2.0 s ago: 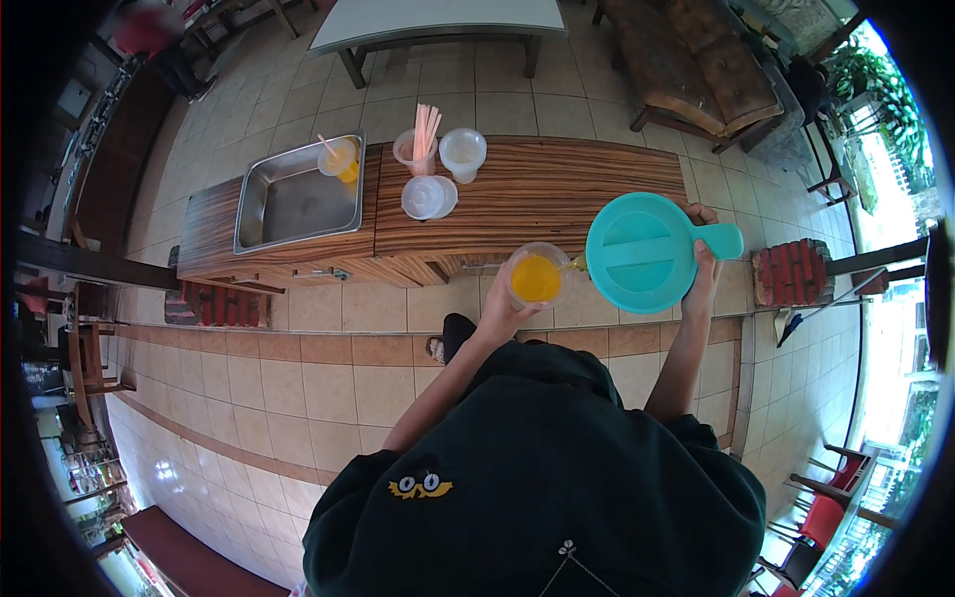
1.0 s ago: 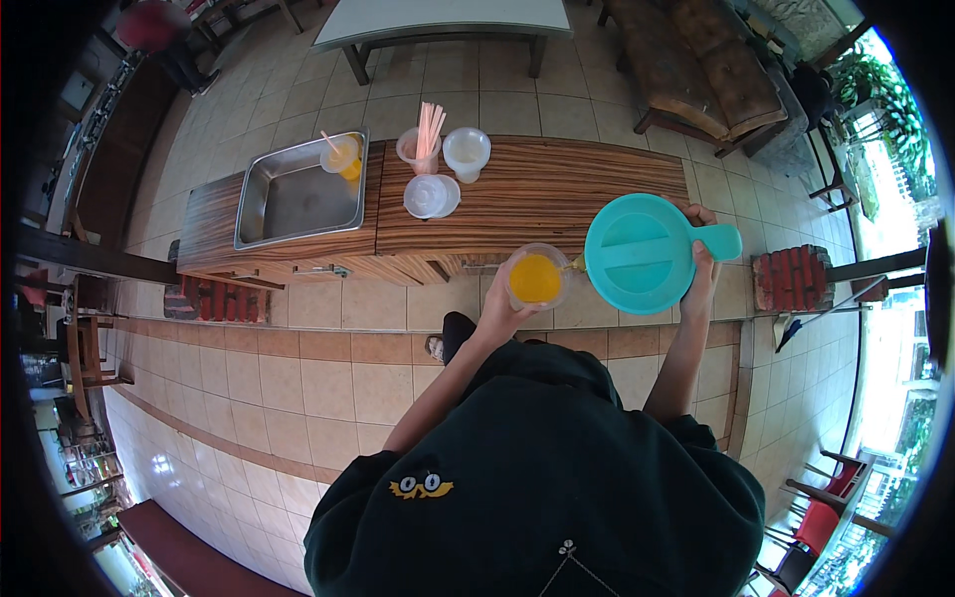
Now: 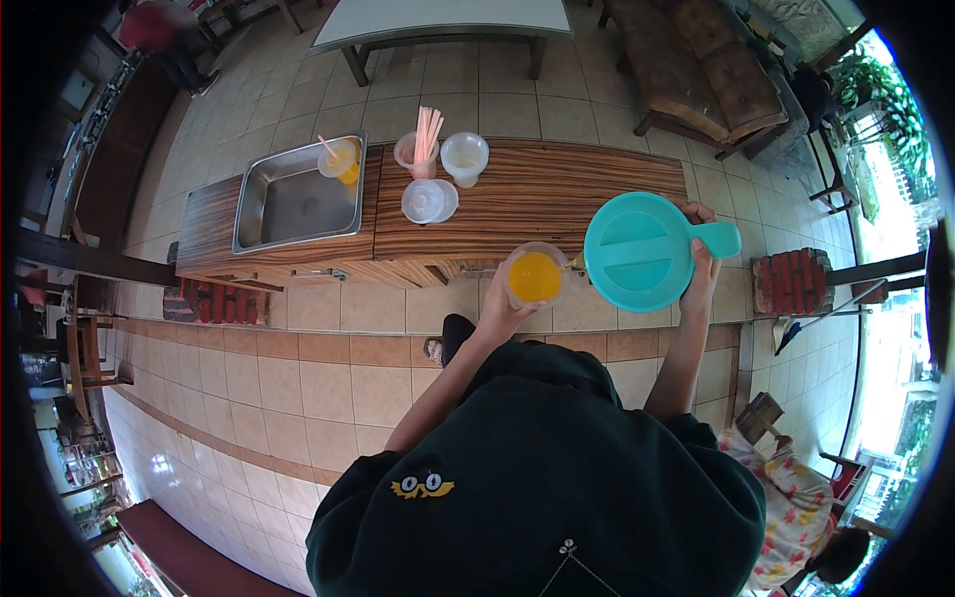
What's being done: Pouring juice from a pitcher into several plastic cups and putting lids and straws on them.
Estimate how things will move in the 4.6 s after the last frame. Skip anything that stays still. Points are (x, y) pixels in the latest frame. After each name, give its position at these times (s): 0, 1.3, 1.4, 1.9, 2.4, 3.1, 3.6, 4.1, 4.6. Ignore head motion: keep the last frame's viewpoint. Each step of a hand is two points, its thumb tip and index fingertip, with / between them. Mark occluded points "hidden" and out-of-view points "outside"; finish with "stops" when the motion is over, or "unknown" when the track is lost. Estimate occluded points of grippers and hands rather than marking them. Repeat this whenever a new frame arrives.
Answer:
juice pitcher with teal lid: (640, 251) (640, 229) (630, 226) (589, 202) (577, 190) stops
clear plastic cup of juice: (534, 276) (534, 261) (532, 256) (510, 229) (499, 225) (487, 232) (479, 224) (481, 221) (473, 215)
left hand: (543, 303)/(525, 253) (542, 288)/(522, 241) (539, 285)/(518, 239) (521, 267)/(495, 226) (511, 265)/(485, 227) (500, 266)/(478, 227) (499, 256)/(480, 216) (498, 253)/(477, 209) (444, 267)/(429, 237)
right hand: (695, 236)/(685, 207) (694, 225)/(676, 200) (685, 226)/(668, 205) (641, 209)/(625, 193) (630, 196)/(616, 183) (544, 253)/(545, 239) (511, 241)/(511, 226) (508, 239)/(511, 225) (464, 245)/(494, 217)

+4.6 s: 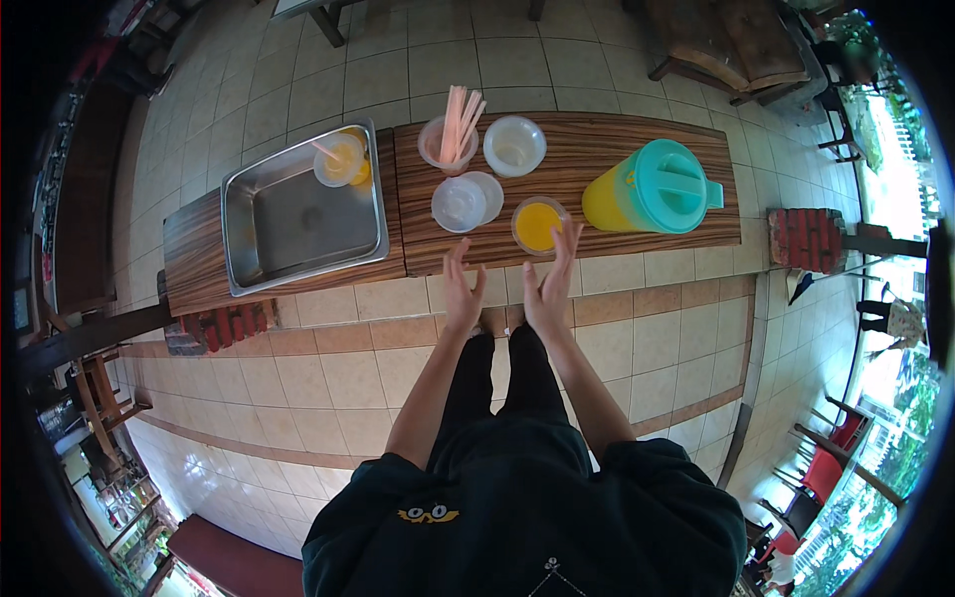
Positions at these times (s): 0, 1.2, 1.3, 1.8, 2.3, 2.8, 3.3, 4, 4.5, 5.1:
translucent plastic lid: (458, 204) (461, 211) (470, 217) (549, 222) (540, 218) (538, 218) (531, 217) (533, 219) (535, 218) (525, 219)
left hand: (488, 269)/(468, 237) (441, 222)/(435, 211) (447, 226)/(441, 213) (523, 226)/(515, 212) (518, 218)/(509, 207) (533, 231)/(531, 198) (528, 227)/(517, 194) (512, 201)/(520, 203) (510, 211)/(512, 209) (512, 215)/(506, 203)
right hand: (526, 260)/(557, 224) (485, 232)/(492, 206) (502, 234)/(505, 216) (573, 235)/(579, 227) (563, 229)/(570, 218) (540, 230)/(551, 194) (536, 234)/(546, 198) (538, 234)/(541, 197) (526, 241)/(540, 199) (522, 199)/(528, 171)

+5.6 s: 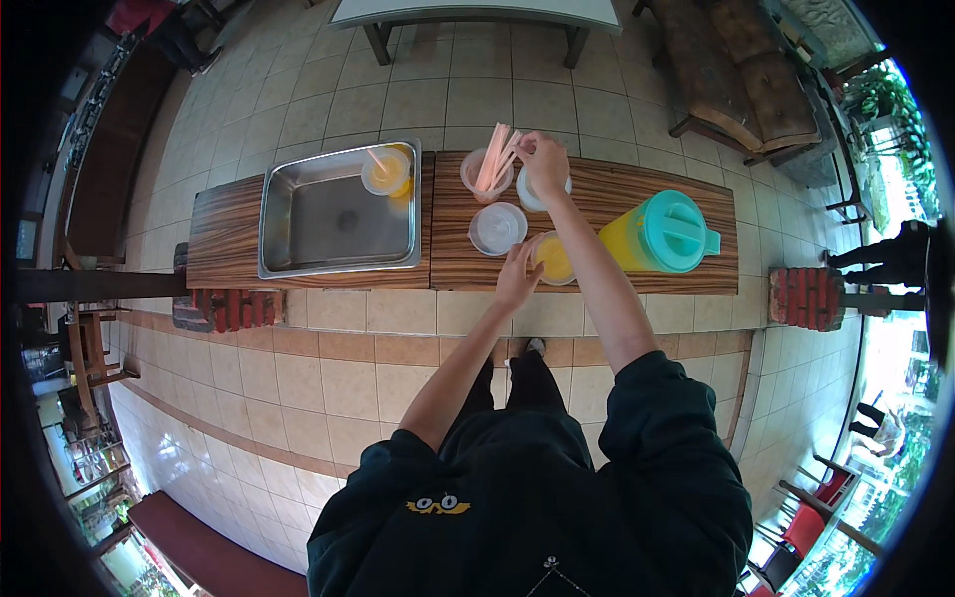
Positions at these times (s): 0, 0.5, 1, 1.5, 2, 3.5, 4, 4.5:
clear plastic cup of juice: (554, 260) (556, 257) (559, 258) (558, 258) (557, 257) (420, 288) (329, 231) (341, 193)
translucent plastic lid: (555, 258) (555, 258) (555, 258) (555, 258) (555, 258) (430, 281) (340, 227) (348, 191)
pink straw: (507, 158) (508, 163) (584, 229) (588, 252) (570, 255) (413, 292) (321, 222) (334, 182)
left hand: (542, 265)/(539, 233) (542, 265)/(538, 233) (552, 279)/(538, 233) (557, 289)/(535, 234) (556, 292)/(537, 235) (446, 301)/(422, 278) (362, 241)/(338, 226) (365, 206)/(344, 195)
right hand: (513, 148)/(524, 141) (521, 150)/(526, 148) (614, 190)/(607, 188) (608, 246)/(604, 245) (571, 255)/(573, 245) (455, 301)/(456, 270) (370, 245)/(369, 211) (361, 225)/(372, 191)

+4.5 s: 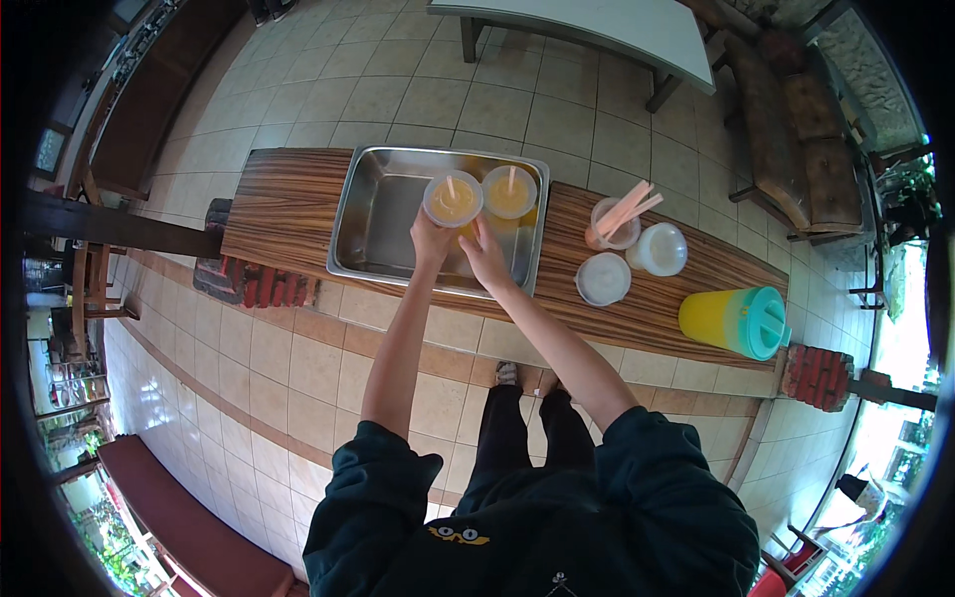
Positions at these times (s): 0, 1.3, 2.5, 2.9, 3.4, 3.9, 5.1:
clear plastic cup of juice: (454, 201) (456, 181) stops
translucent plastic lid: (454, 199) (456, 177) stops
pink straw: (451, 188) (455, 167) stops
empty clear plastic cup: (661, 249) (661, 249) (652, 247) (645, 245) (642, 240) (675, 229) (673, 342)
left hand: (461, 218)/(437, 198) (460, 219)/(427, 194) (630, 250)/(624, 230) (624, 243)/(618, 229) (625, 233)/(620, 220) (655, 219)/(645, 201) (659, 359)/(660, 315)
right hand: (455, 238)/(472, 203) (479, 258)/(476, 240) (660, 251)/(669, 246) (653, 249)/(659, 248) (647, 241)/(650, 238) (680, 229)/(680, 229) (754, 333)/(748, 314)

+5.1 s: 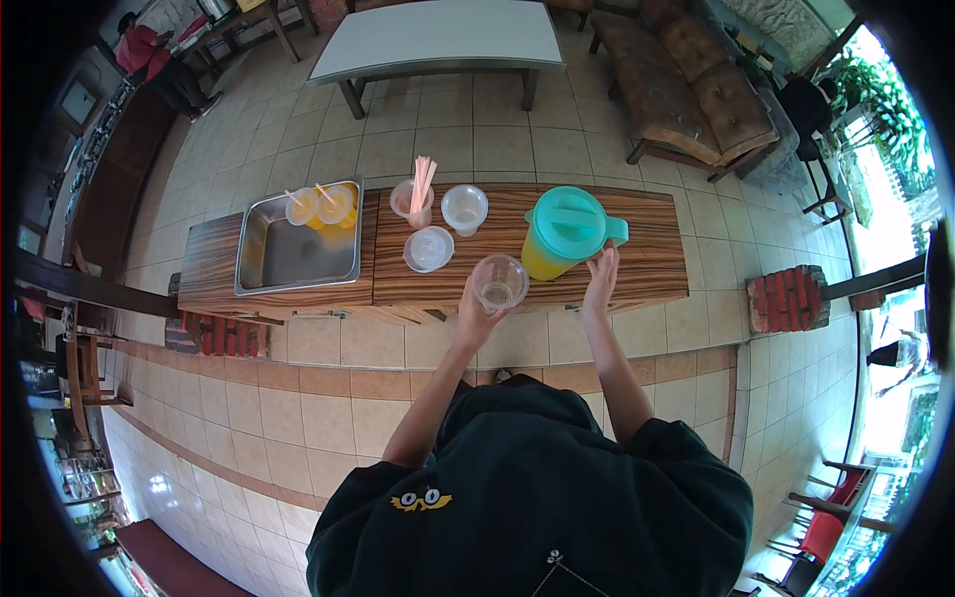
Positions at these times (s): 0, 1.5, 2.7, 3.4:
juice pitcher with teal lid: (566, 233) (591, 277) (615, 343) (621, 353)
empty clear plastic cup: (498, 282) (503, 307) (549, 348) (551, 352)
left hand: (509, 308)/(485, 263) (512, 331)/(490, 286) (555, 377)/(541, 323) (556, 381)/(543, 327)
right hand: (612, 252)/(608, 240) (644, 261)/(628, 244) (662, 310)/(653, 288) (668, 321)/(661, 295)

